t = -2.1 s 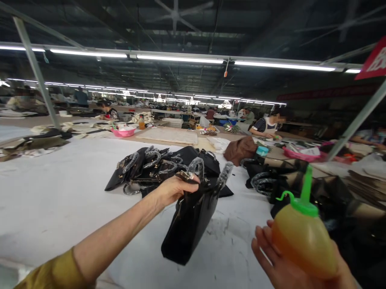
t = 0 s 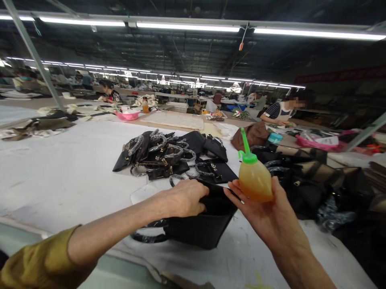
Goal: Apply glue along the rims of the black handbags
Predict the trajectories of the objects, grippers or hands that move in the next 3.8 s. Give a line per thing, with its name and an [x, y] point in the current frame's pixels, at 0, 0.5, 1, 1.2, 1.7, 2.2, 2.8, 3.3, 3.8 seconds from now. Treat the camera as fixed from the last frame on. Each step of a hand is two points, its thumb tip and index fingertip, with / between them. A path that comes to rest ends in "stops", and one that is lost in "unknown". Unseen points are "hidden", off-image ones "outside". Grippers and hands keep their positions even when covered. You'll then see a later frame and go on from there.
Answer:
glue squeeze bottle with green nozzle: [255, 178] [253, 182] [249, 179] [248, 179] [242, 182] [238, 180] [239, 183] [235, 185] [239, 187]
black handbag with wrapped handles: [200, 221] [197, 214] [196, 216] [197, 217] [195, 213] [198, 220] [197, 216] stops
left hand: [208, 212]/[209, 209] [141, 192]/[138, 195] [177, 182]/[177, 167] [196, 202]/[193, 183] [198, 194]/[189, 182] [231, 194]/[226, 189] [206, 195]/[202, 192] [205, 199]/[190, 188] [198, 191]/[199, 183]
right hand: [270, 175]/[250, 174] [268, 177]/[248, 174] [262, 174]/[246, 172] [262, 175]/[244, 174] [257, 177]/[245, 174] [264, 179]/[242, 173] [242, 181]/[236, 173] [239, 180]/[236, 174] [242, 182]/[239, 177]

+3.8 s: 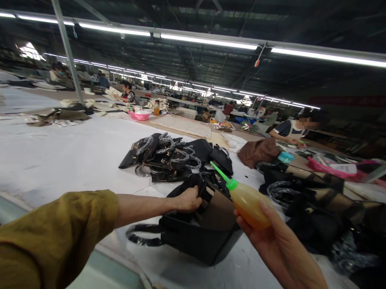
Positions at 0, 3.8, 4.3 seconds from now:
glue squeeze bottle with green nozzle: [249, 204] [280, 261] [295, 271]
black handbag with wrapped handles: [200, 227] hidden [172, 251]
right hand: [253, 200]/[249, 194] [284, 270]/[287, 247] [300, 288]/[304, 257]

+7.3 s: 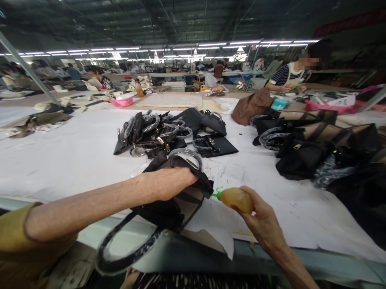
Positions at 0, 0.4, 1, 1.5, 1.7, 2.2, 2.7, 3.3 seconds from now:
glue squeeze bottle with green nozzle: [235, 199] [236, 200] [238, 202] [235, 206] [236, 203] [232, 206] [234, 209] [233, 210]
black handbag with wrapped handles: [172, 205] [171, 206] [169, 210] [168, 214] [167, 214] [168, 212] [167, 215] [166, 216]
left hand: [179, 185]/[196, 183] [181, 184]/[195, 183] [181, 185]/[194, 187] [180, 189]/[192, 190] [180, 189]/[192, 190] [181, 188]/[189, 191] [180, 189]/[189, 192] [180, 191]/[187, 194]
right hand: [236, 202]/[240, 189] [238, 202]/[243, 192] [239, 204]/[243, 193] [236, 208]/[240, 196] [237, 204]/[241, 196] [232, 208]/[237, 196] [234, 210]/[239, 199] [231, 210]/[237, 199]

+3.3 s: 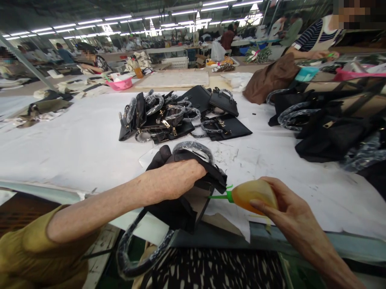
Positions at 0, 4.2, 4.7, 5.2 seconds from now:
glue squeeze bottle with green nozzle: [252, 197] hidden [339, 118] [258, 97]
black handbag with wrapped handles: [180, 203] hidden [207, 164] [196, 162]

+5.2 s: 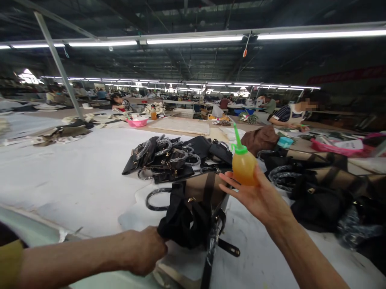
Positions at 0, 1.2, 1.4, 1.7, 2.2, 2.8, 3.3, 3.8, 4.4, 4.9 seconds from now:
glue squeeze bottle with green nozzle: [244, 165] [263, 185] [266, 187] [264, 189] [265, 188] [294, 208] [297, 215] [277, 210] [269, 229] [269, 229]
black handbag with wrapped handles: [194, 210] [210, 225] [212, 227] [214, 227] [215, 226] [187, 220] [173, 241] [170, 248] [168, 251] [167, 253]
left hand: [147, 268]/[152, 263] [187, 188]/[185, 183] [194, 198]/[185, 186] [202, 191]/[191, 186] [193, 188]/[197, 184] [206, 172]/[208, 174] [210, 197]/[211, 195] [207, 201]/[207, 202] [205, 202]/[205, 200] [205, 204]/[203, 200]
right hand: [255, 163]/[238, 165] [277, 180]/[257, 177] [278, 180]/[258, 176] [280, 181]/[260, 179] [276, 181]/[261, 178] [302, 214]/[290, 194] [294, 217]/[304, 194] [277, 215]/[284, 194] [287, 248]/[273, 220] [288, 251]/[273, 221]

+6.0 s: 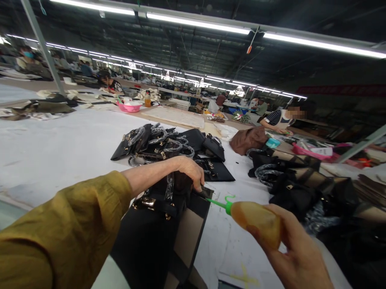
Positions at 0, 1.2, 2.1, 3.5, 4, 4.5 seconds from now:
glue squeeze bottle with green nozzle: [255, 221] hidden [253, 232] [259, 233] [254, 242] [248, 257]
black handbag with wrapped handles: [161, 239] [164, 238] [165, 239] [165, 234] [166, 232] [168, 226]

